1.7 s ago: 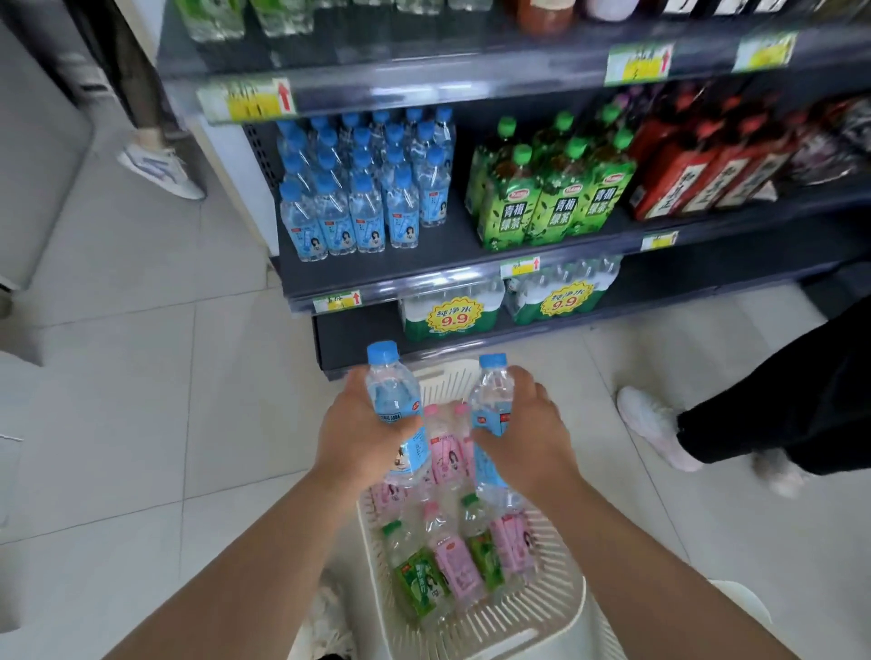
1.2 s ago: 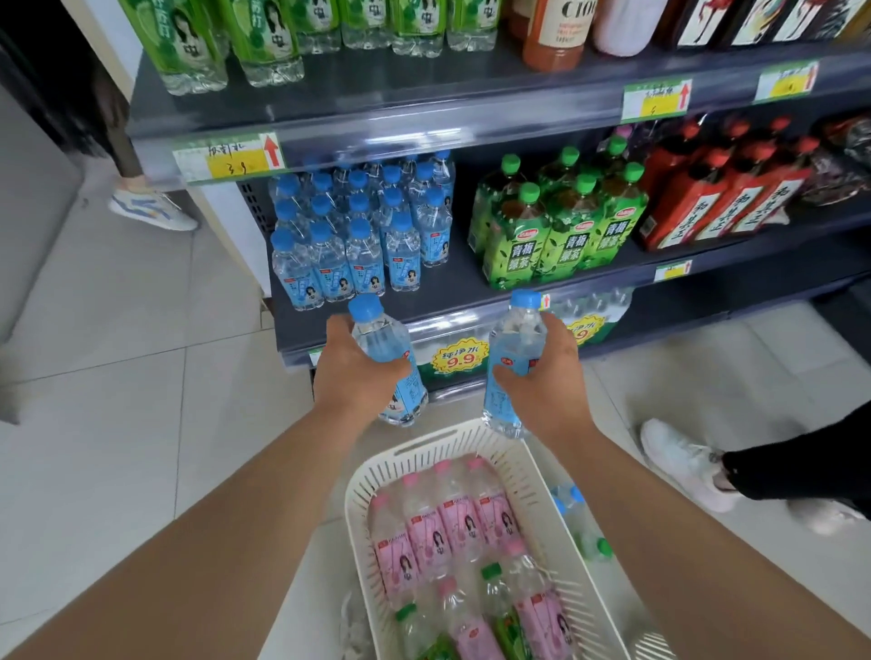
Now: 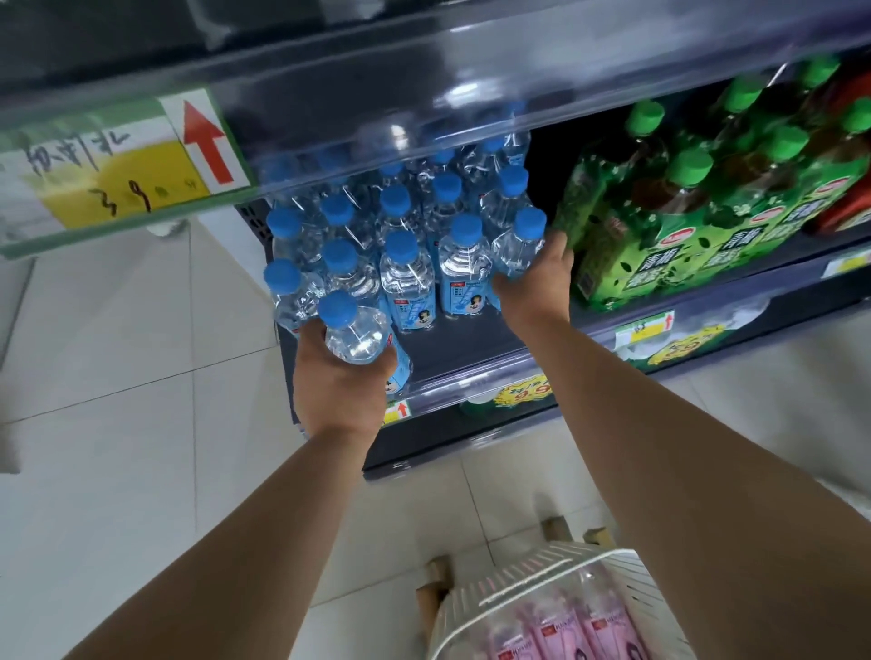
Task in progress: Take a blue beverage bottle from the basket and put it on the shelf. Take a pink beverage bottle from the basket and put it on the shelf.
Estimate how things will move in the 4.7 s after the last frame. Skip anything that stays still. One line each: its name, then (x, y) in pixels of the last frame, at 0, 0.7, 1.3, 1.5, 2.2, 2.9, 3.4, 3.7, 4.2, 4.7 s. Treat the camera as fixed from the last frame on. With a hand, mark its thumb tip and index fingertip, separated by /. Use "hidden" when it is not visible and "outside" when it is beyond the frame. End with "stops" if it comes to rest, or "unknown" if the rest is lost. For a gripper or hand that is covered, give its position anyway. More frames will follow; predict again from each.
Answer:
blue beverage bottle: (365, 343) (320, 334) (327, 340) stops
blue beverage bottle: (516, 252) (515, 263) (510, 271) stops
left hand: (390, 340)/(343, 319) (366, 339)/(283, 331) (454, 499)/(374, 434) outside/(496, 624) outside outside outside outside outside outside
right hand: (500, 279)/(536, 238) (488, 331)/(533, 280) (635, 513)/(638, 426) outside/(685, 604) outside outside outside outside outside outside

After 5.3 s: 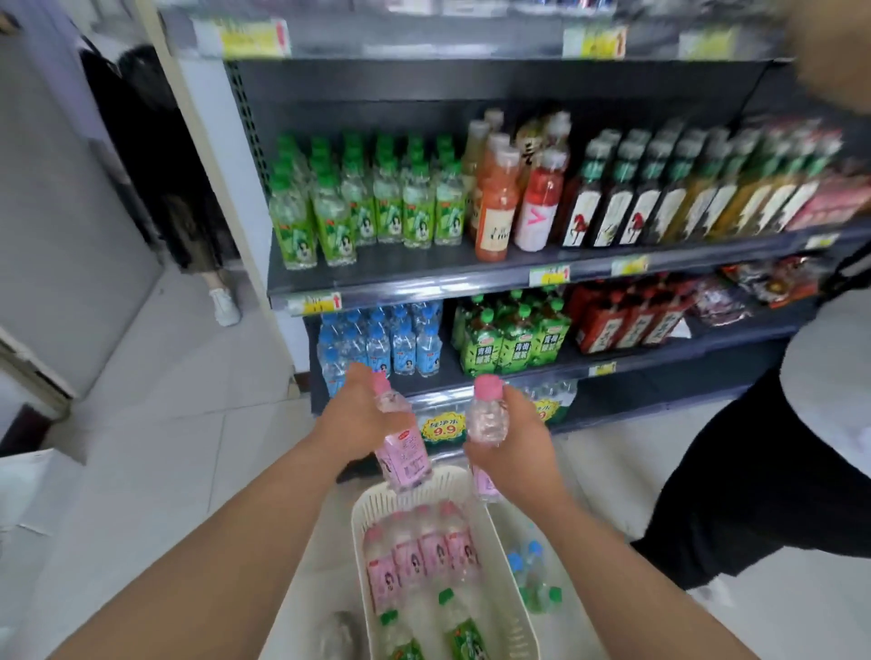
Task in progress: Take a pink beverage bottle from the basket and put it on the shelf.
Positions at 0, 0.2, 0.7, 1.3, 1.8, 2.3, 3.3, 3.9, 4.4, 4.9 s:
pink beverage bottle: (399, 438) (379, 376) outside outside outside outside outside stops
pink beverage bottle: (487, 427) (478, 361) outside outside outside outside outside stops
pink beverage bottle: (380, 567) (380, 567) (380, 567) (380, 567) (380, 567) (380, 567) (380, 567) (380, 567) (380, 567) (384, 542)
left hand: (415, 415)/(381, 388) (400, 348)/(361, 316) outside outside outside outside outside (404, 403)/(383, 386) (386, 531)/(378, 514) (387, 560)/(376, 531)
right hand: (469, 447)/(483, 395) (464, 380)/(482, 315) outside outside outside outside outside (477, 408)/(482, 380) (441, 505)/(442, 487) (431, 528)/(433, 512)

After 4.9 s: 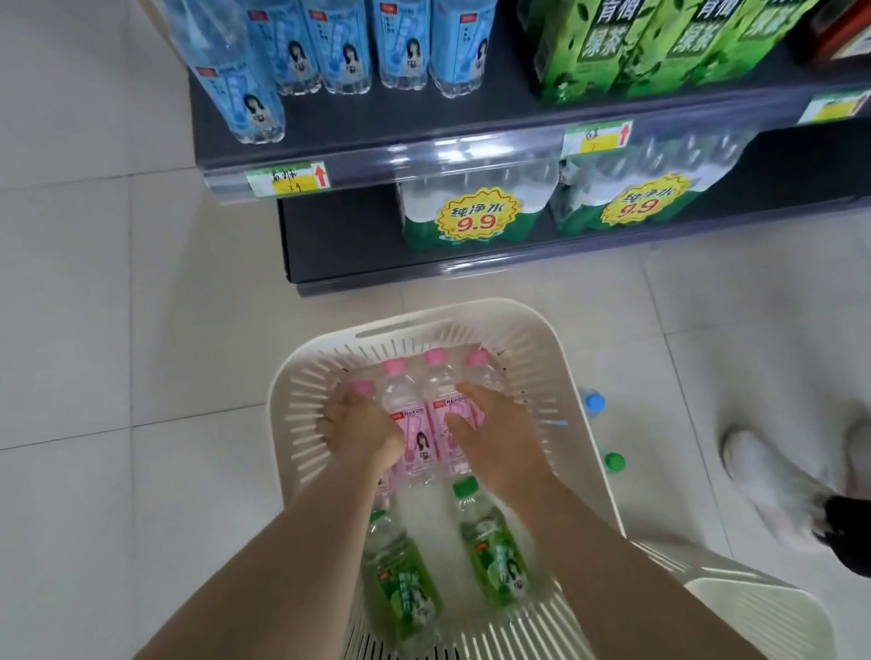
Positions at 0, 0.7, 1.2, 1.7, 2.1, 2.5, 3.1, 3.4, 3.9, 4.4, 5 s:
pink beverage bottle: (365, 415) (361, 397) (352, 388) (348, 392) hidden hidden hidden hidden hidden hidden hidden
pink beverage bottle: (410, 422) (410, 422) (399, 423) (433, 425) hidden hidden hidden hidden hidden hidden hidden
left hand: (369, 440)/(353, 390) (363, 422)/(347, 361) (358, 408)/(345, 344) (362, 413)/(339, 341) unknown
right hand: (448, 412)/(453, 379) (412, 410)/(427, 363) (389, 414)/(385, 357) (425, 428)/(422, 351) unknown

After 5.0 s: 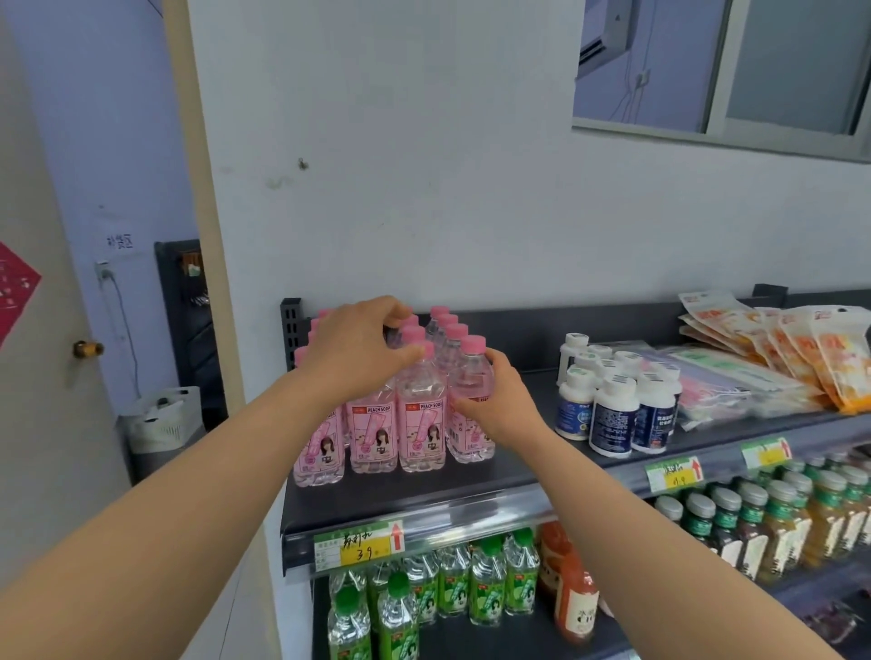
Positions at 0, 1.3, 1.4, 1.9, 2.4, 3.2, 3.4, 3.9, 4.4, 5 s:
pink beverage bottle: (422, 411) hidden hidden hidden hidden hidden hidden hidden (403, 384) (403, 384)
pink beverage bottle: outside outside outside outside outside outside outside outside outside (365, 554)
pink beverage bottle: outside outside outside outside outside outside outside outside outside (560, 568)
left hand: (427, 346)/(411, 313) outside outside outside outside outside outside outside outside (434, 637)/(334, 494)
right hand: (445, 402)/(474, 353) outside outside outside outside outside outside outside outside (579, 607)/(612, 513)

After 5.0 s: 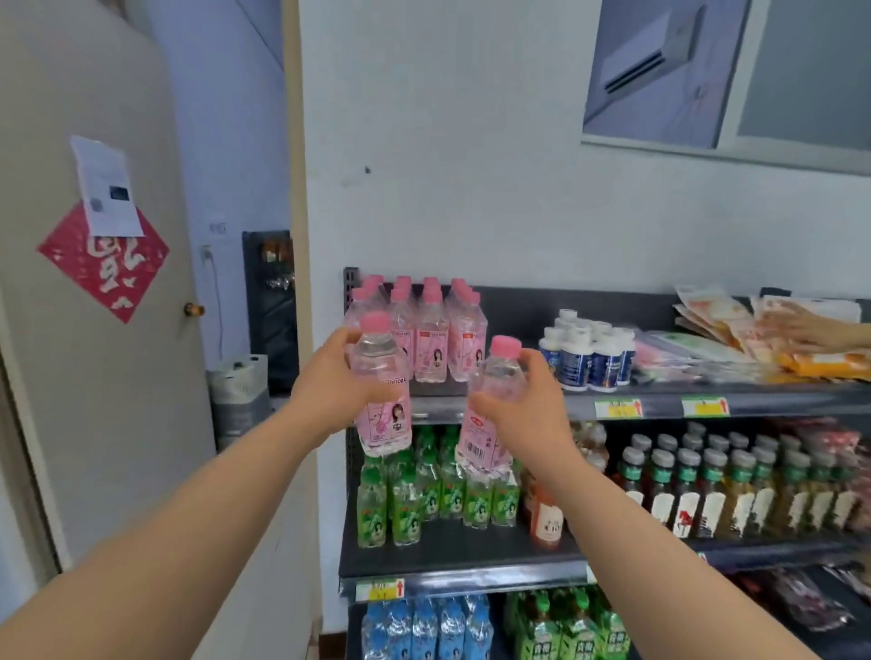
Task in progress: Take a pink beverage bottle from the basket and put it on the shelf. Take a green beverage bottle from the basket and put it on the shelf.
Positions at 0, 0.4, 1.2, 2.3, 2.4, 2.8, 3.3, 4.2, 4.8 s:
pink beverage bottle: (381, 385) (352, 328) (363, 350) (351, 351) stops
pink beverage bottle: (490, 406) (434, 342) (408, 345) (397, 351) stops
left hand: (406, 389)/(367, 333) (364, 335)/(350, 293) (364, 351)/(354, 316) (383, 367)/(369, 347) (407, 409)/(394, 387) (474, 648)/(454, 614) outside outside outside
right hand: (477, 387)/(504, 353) (412, 321)/(444, 297) (379, 324)/(411, 302) (448, 410)/(465, 373) (466, 447)/(483, 407) outside/(551, 619) outside outside outside

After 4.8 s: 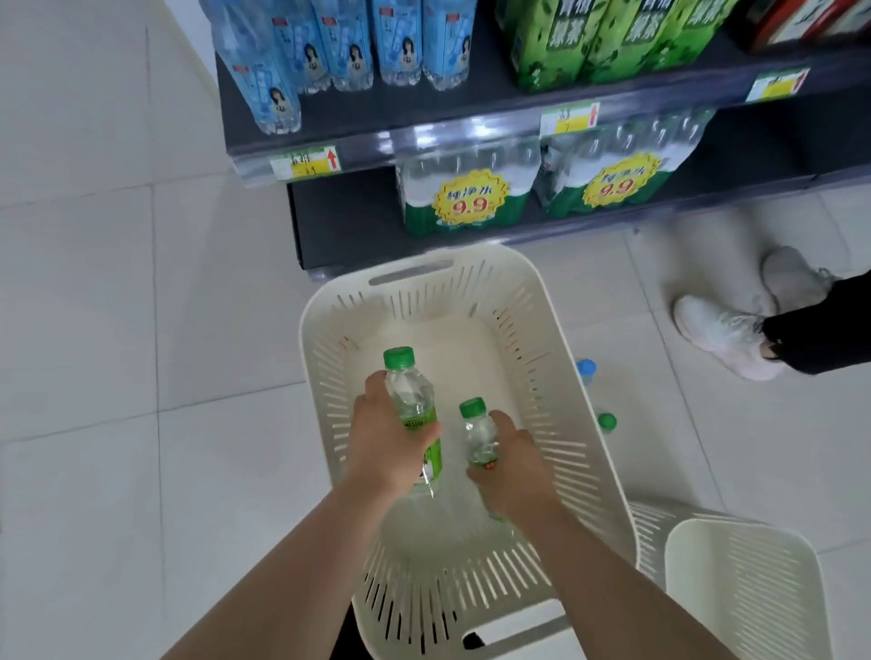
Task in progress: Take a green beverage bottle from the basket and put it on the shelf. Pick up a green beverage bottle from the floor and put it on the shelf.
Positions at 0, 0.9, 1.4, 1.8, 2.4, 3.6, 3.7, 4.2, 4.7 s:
green beverage bottle: (414, 415) hidden hidden outside outside outside stops

